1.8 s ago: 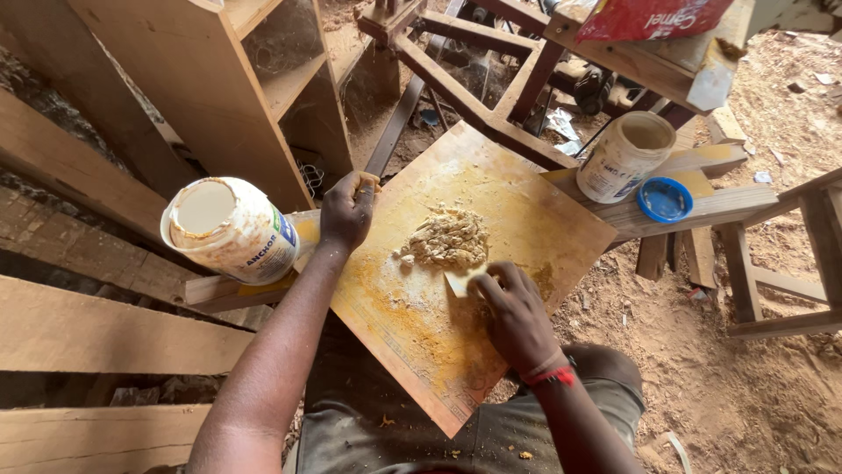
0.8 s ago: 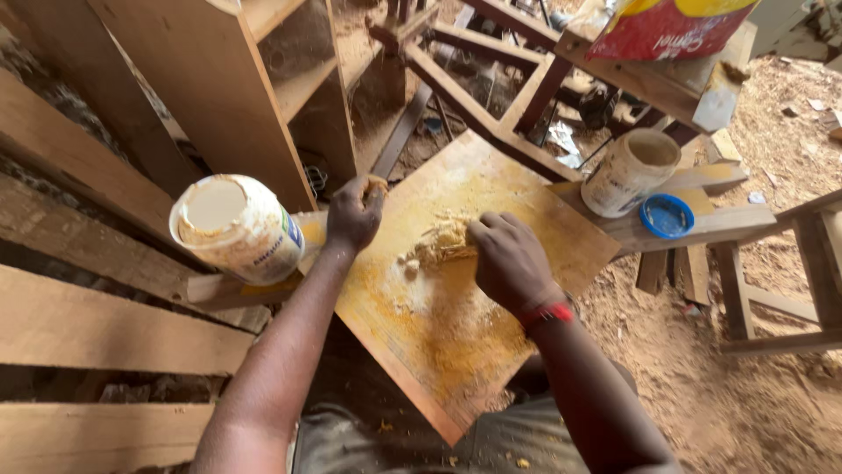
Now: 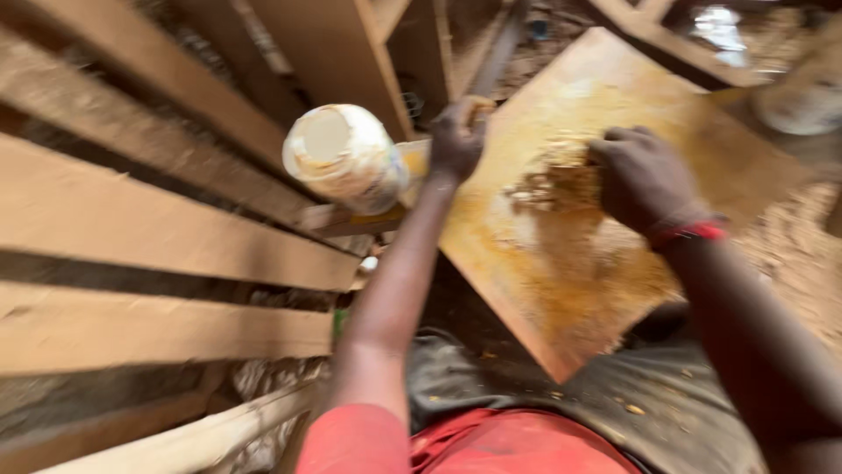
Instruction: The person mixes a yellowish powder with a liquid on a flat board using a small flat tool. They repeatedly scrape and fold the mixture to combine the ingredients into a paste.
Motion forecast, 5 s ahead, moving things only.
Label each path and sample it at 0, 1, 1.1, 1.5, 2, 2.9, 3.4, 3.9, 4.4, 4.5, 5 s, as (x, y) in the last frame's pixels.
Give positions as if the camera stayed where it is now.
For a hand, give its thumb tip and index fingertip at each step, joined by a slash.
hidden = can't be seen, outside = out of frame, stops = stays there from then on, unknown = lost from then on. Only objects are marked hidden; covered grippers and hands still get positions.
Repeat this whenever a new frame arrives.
small flat scraper: (592, 161) (571, 175) (573, 177) (684, 203) (725, 273) (710, 289) (690, 283) (693, 277) (732, 283) stops
lump of yellowish crumbly paste: (558, 182) (558, 176) (554, 174) (586, 174) stops
left hand: (490, 110)/(492, 105) (490, 109)/(492, 103) (496, 110)/(499, 104) (506, 122)/(509, 115) (545, 193)/(525, 133) (573, 141)/(587, 108) (575, 142)/(544, 151) (580, 135)/(557, 143) (520, 80)/(548, 69) (548, 63)/(572, 49) (500, 51)/(499, 16)
right hand: (602, 164)/(593, 163) (600, 177)/(574, 187) (609, 191)/(581, 194) (664, 236)/(661, 215) (660, 277)/(665, 263) (640, 282)/(646, 268) (633, 280)/(643, 268) (632, 271)/(649, 252) (659, 208)/(732, 157) (665, 172)/(697, 93) (645, 64)/(603, 24)

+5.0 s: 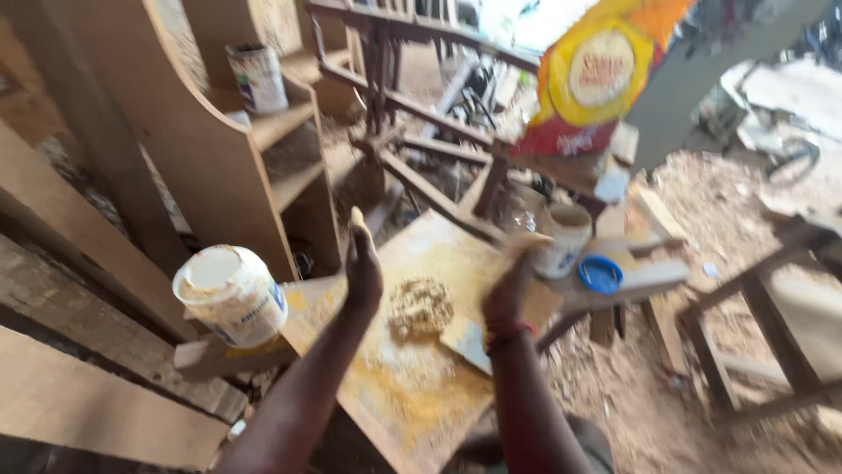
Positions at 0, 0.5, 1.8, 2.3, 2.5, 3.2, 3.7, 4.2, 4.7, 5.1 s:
small flat scraper: (467, 341) (462, 339) hidden hidden (432, 298) (445, 289) (452, 330) (441, 313) (436, 303) (430, 285)
lump of yellowish crumbly paste: (420, 309) (420, 309) (427, 290) (435, 312) (437, 304) (444, 307) (444, 304) (436, 298) (430, 306) (428, 304)
left hand: (361, 221)/(364, 201) (356, 267)/(361, 248) (346, 248)/(351, 242) (362, 248)/(362, 247) (362, 249)/(362, 248) (368, 247)/(366, 248) (368, 248)/(368, 250) (368, 248)/(369, 252) stops
right hand: (452, 229)/(428, 207) (470, 320)/(498, 287) (376, 318)/(362, 322) (431, 307)/(426, 309) (463, 306)/(442, 311) (461, 292)/(458, 305) (489, 341)/(481, 346) (469, 323)/(462, 325) (466, 302)/(457, 309) (466, 295)/(455, 299)

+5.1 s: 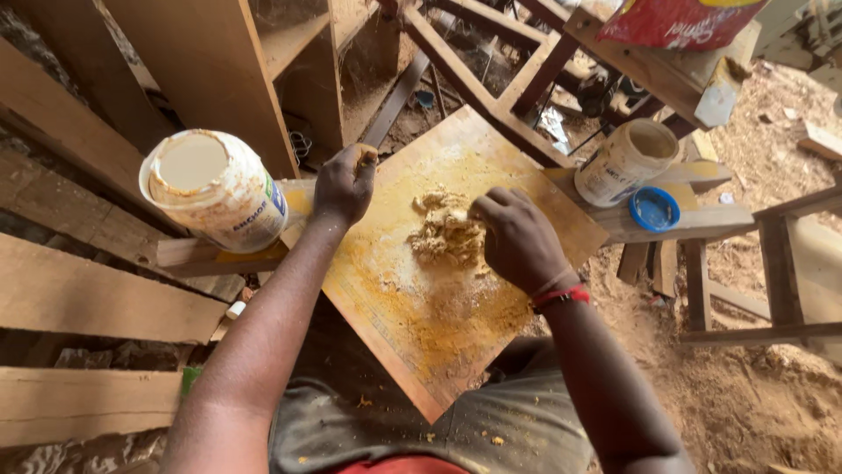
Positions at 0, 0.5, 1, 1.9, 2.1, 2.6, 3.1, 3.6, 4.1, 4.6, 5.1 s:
small flat scraper: (466, 216) (486, 194) (416, 189) (473, 264) (458, 247) (456, 251) (462, 252) (449, 219) (449, 254) (441, 253) (418, 242)
lump of yellowish crumbly paste: (446, 228) (452, 226) (437, 232) (448, 236) (437, 232) (438, 232) (436, 232) (424, 232) (443, 230) (436, 231) (422, 220)
left hand: (374, 150)/(370, 157) (383, 154)/(377, 162) (373, 156)/(370, 160) (384, 157)/(377, 167) (381, 157)/(374, 168) (382, 164)/(374, 171) (376, 167)/(374, 165) (370, 163)/(370, 166) (374, 169)/(373, 178) (378, 177)/(373, 175) (413, 209)/(411, 216)
right hand: (489, 219)/(475, 222) (509, 205)/(495, 199) (445, 182)/(419, 184) (498, 276)/(481, 267) (484, 259)/(466, 250) (488, 260)/(463, 249) (490, 258)/(470, 255) (465, 217)/(442, 219) (474, 266)/(447, 247) (468, 258)/(455, 255) (432, 263)/(417, 258)

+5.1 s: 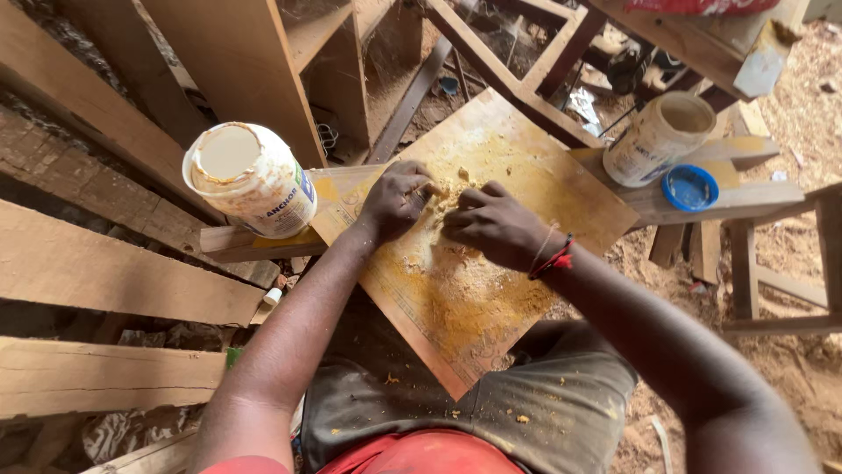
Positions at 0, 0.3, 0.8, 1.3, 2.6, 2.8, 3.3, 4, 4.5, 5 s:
small flat scraper: (443, 224) (479, 239) (496, 244) (513, 207) (495, 234) (503, 228) (494, 240) (504, 213) (490, 231) (496, 208)
lump of yellowish crumbly paste: (447, 201) (476, 209) (481, 218) (482, 216) (469, 210) (473, 208) (467, 214) (462, 211) (461, 220) (466, 218)
left hand: (438, 191)/(436, 199) (445, 186)/(444, 165) (435, 184)/(439, 164) (439, 179)/(430, 179) (435, 177)/(419, 188) (434, 181)/(426, 180) (427, 178)/(429, 161) (435, 177)/(449, 150) (420, 160)/(416, 135) (422, 157)/(418, 134)
right hand: (457, 245)/(442, 240) (505, 249)/(475, 236) (530, 261)/(501, 246) (540, 207)/(528, 209) (527, 243)/(501, 233) (525, 241)/(509, 240) (507, 240)/(501, 240) (521, 227)/(509, 220) (502, 229)/(497, 230) (521, 190)/(492, 192)

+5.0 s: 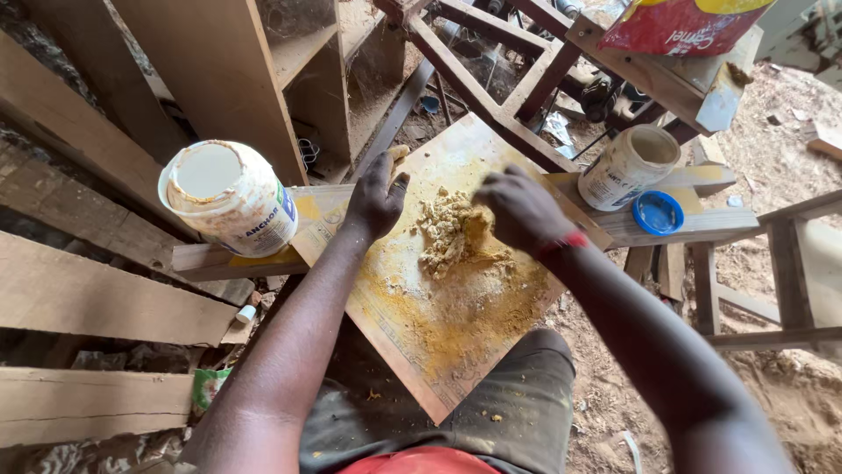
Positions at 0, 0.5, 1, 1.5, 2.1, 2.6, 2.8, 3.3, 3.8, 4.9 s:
small flat scraper: (478, 221) (480, 248) (450, 251) (469, 248) (491, 244) (497, 205) (496, 230) (501, 251) (480, 247) (484, 255)
lump of yellowish crumbly paste: (449, 230) (446, 247) (432, 244) (439, 243) (448, 238) (467, 230) (459, 232) (455, 233) stops
right hand: (501, 203)/(473, 205) (505, 270)/(476, 242) (463, 257)/(457, 268) (471, 271)/(452, 274) (528, 258)/(486, 238) (514, 199)/(508, 208) (514, 226)/(509, 227) (509, 247)/(509, 254) (486, 237)/(473, 242) (496, 263)/(488, 264)

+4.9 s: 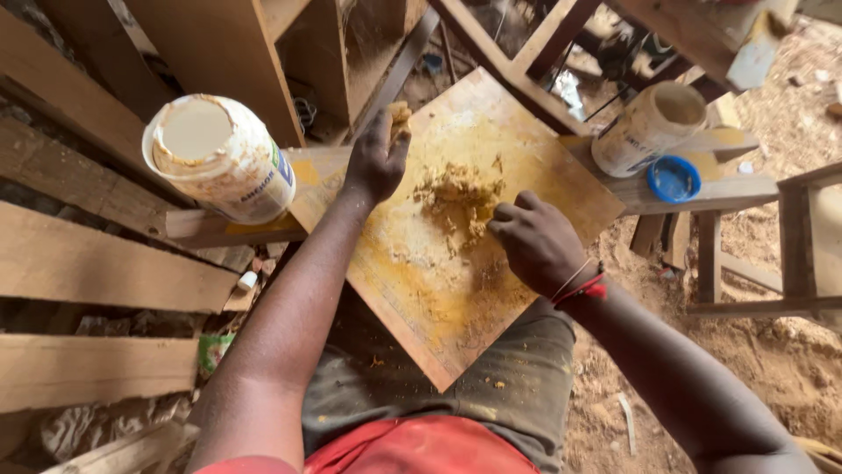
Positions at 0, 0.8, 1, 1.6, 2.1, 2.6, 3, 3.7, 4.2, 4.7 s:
small flat scraper: (492, 229) (489, 238) (493, 244) (471, 209) (506, 253) (499, 219) (486, 158) (513, 211) (507, 212) (472, 208)
lump of yellowish crumbly paste: (459, 203) (465, 211) (458, 208) (458, 217) (481, 222) (471, 216) (479, 209) (478, 220) (473, 217) (447, 202)
left hand: (405, 133)/(392, 110) (413, 134)/(400, 109) (403, 134)/(399, 112) (403, 126)/(404, 112) (413, 126)/(411, 111) (411, 121)/(410, 107) (411, 123)/(409, 107) (412, 124)/(411, 108) (409, 123)/(411, 109) (400, 124)/(403, 109)
right hand: (504, 238)/(496, 238) (492, 265)/(489, 258) (518, 253)/(499, 248) (485, 220)/(471, 205) (538, 266)/(514, 261) (507, 217)/(504, 224) (509, 158)/(496, 166) (514, 205)/(536, 221) (511, 211)/(502, 206) (490, 220)/(472, 201)

